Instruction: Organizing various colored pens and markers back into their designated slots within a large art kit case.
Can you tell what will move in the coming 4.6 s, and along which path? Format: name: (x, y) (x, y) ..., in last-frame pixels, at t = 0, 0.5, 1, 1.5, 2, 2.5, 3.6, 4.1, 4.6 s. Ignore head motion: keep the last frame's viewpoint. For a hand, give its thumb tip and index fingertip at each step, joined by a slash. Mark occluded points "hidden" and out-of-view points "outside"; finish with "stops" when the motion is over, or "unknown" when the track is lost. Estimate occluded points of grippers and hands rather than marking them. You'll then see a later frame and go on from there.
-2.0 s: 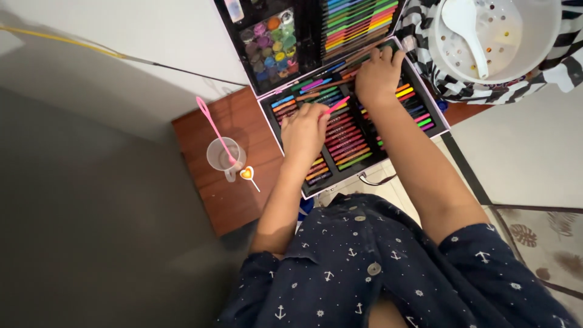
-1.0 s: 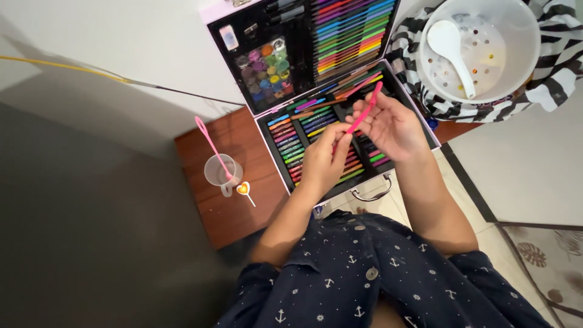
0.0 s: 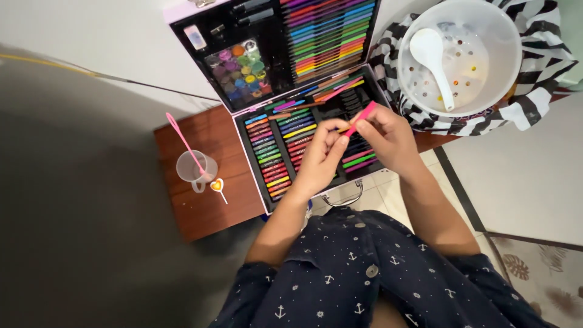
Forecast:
hot pink marker: (359, 119) (396, 173) (382, 149) (390, 121) (417, 109) (367, 134) (379, 131) (356, 139) (356, 139)
left hand: (346, 138)/(346, 128) (373, 184)/(375, 183) (366, 158)/(361, 160) (365, 132)/(365, 131) (359, 125)/(358, 111) (349, 145)/(349, 139) (353, 148)/(351, 131) (361, 156)/(353, 138) (361, 156)/(352, 138)
right hand: (362, 123)/(357, 122) (384, 193)/(385, 180) (369, 151)/(373, 154) (384, 109)/(375, 118) (405, 122)/(401, 118) (362, 140)/(360, 136) (366, 153)/(372, 130) (369, 154)/(368, 134) (368, 153)/(368, 132)

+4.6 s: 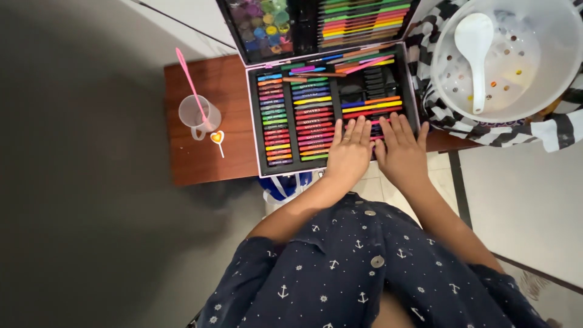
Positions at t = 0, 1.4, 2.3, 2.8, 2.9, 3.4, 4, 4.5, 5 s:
reddish brown marker: (322, 75) (342, 111) (377, 134) (383, 139) (382, 135) (377, 120) (375, 118) (374, 123) (374, 123)
light brown marker cap: (294, 79) (321, 86) (355, 122) hidden hidden hidden hidden hidden hidden
left hand: (371, 144)/(366, 123) (311, 82)/(318, 78) (349, 115)/(357, 115) (375, 131)/(381, 123) (375, 126)/(380, 117) (356, 125)/(361, 119) (356, 126)/(359, 120) (353, 93)/(355, 87) (355, 67)/(355, 64)
right hand: (378, 142)/(384, 121) (354, 121)/(357, 113) (392, 137)/(398, 129) (378, 143)/(386, 140) (384, 135)/(389, 130) (385, 123)/(384, 116) (374, 136)/(380, 116) stops

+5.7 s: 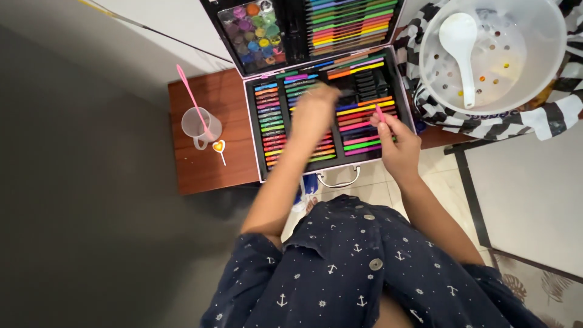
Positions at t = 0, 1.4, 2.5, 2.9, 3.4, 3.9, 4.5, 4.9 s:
light pink marker: (381, 115) (392, 122) (380, 154) (378, 164) (378, 155) (369, 99) (374, 96) (368, 98)
purple marker cap: (296, 77) (350, 110) (368, 152) (370, 160) (374, 155) (356, 100) stops
left hand: (330, 101)/(337, 95) (345, 114)/(352, 107) (359, 152)/(364, 148) (366, 161)/(366, 156) (359, 163)/(369, 155) (344, 100)/(345, 98) (337, 104)/(341, 101) (338, 103)/(340, 99)
right hand: (381, 124)/(379, 113) (398, 129)/(395, 116) (385, 157)/(380, 147) (375, 166)/(379, 160) (377, 163)/(384, 156) (370, 100)/(370, 97) (369, 118)/(378, 94) (362, 118)/(371, 96)

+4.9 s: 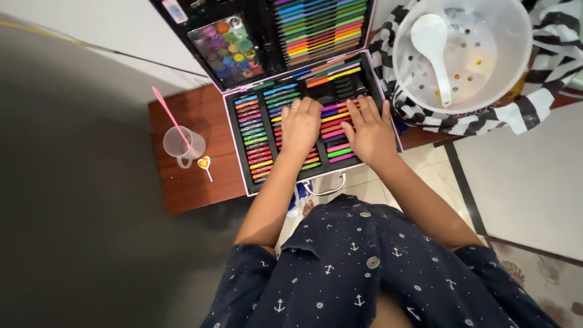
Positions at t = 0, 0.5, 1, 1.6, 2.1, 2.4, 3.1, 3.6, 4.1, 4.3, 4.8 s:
gray marker: hidden (327, 69) (327, 69) (330, 65) (346, 97) (348, 94) (343, 100) stops
dark green marker: hidden hidden (338, 71) (338, 71) (338, 71) (338, 71) (338, 71) (348, 68) (347, 82) (347, 87) (341, 104)
left hand: (318, 111)/(319, 108) (322, 110)/(320, 112) (311, 79)/(310, 76) (310, 76)/(312, 63) (326, 103)/(330, 102) (329, 102)/(335, 99) (329, 103)/(334, 102) (332, 72)/(337, 66) (332, 90)/(334, 85) (330, 94)/(333, 90) (274, 89)/(270, 78)
right hand: (343, 124)/(349, 101) (338, 125)/(343, 102) (338, 124)/(340, 105) (339, 124)/(341, 104) (353, 125)/(360, 103) (351, 120)/(360, 93) (341, 118)/(352, 95) (341, 118)/(353, 94) (349, 116)/(360, 89) (351, 115)/(359, 88) (354, 113)/(350, 105)

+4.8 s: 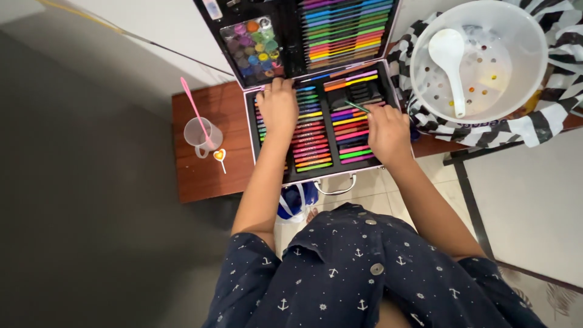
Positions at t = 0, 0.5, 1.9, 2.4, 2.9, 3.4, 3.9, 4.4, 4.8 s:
dark green marker: (358, 107) (354, 119) (448, 183) (405, 170) (359, 108) (351, 96) stops
dark green marker cap: hidden hidden (407, 164) (376, 156) (344, 105) (342, 100) (337, 103) stops
left hand: (294, 90)/(291, 79) (286, 93)/(284, 87) (398, 165)/(398, 156) (359, 160)/(369, 151) (339, 109)/(339, 101) (336, 99)/(333, 100) (335, 103)/(330, 101) (330, 89)/(330, 80) (330, 81)/(330, 81)
right hand: (370, 116)/(366, 108) (364, 125)/(361, 116) (415, 169)/(422, 165) (392, 157)/(389, 151) (367, 102)/(362, 98) (363, 102)/(360, 90) (352, 108)/(355, 89) stops

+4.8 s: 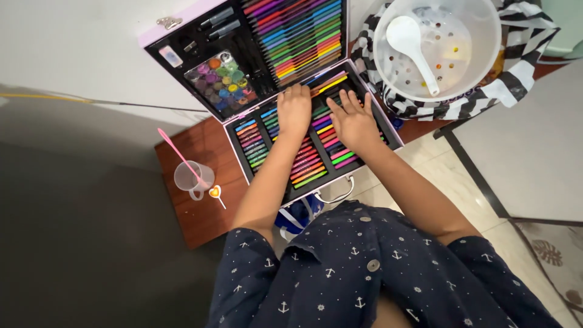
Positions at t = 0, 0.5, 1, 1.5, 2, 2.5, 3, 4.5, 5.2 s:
tan brown marker: (328, 81) (320, 88) (327, 100) (321, 111) (332, 124) (336, 139) (325, 108) stops
brown marker cap: hidden hidden (284, 95) (302, 107) (319, 124) (330, 140) (315, 113) stops
left hand: (304, 95)/(304, 95) (304, 98)/(304, 96) (288, 102)/(282, 86) (302, 112)/(306, 106) (314, 124)/(321, 120) (325, 144)/(328, 139) (311, 116)/(309, 113) (274, 104)/(273, 99) (286, 100)/(289, 98)
right hand: (332, 117)/(330, 100) (332, 86)/(330, 84) (329, 85)/(332, 83) (328, 116)/(331, 106) (341, 129)/(347, 126) (339, 145)/(347, 134) (340, 104)/(335, 100) (332, 111)/(333, 94) (333, 112)/(334, 95)

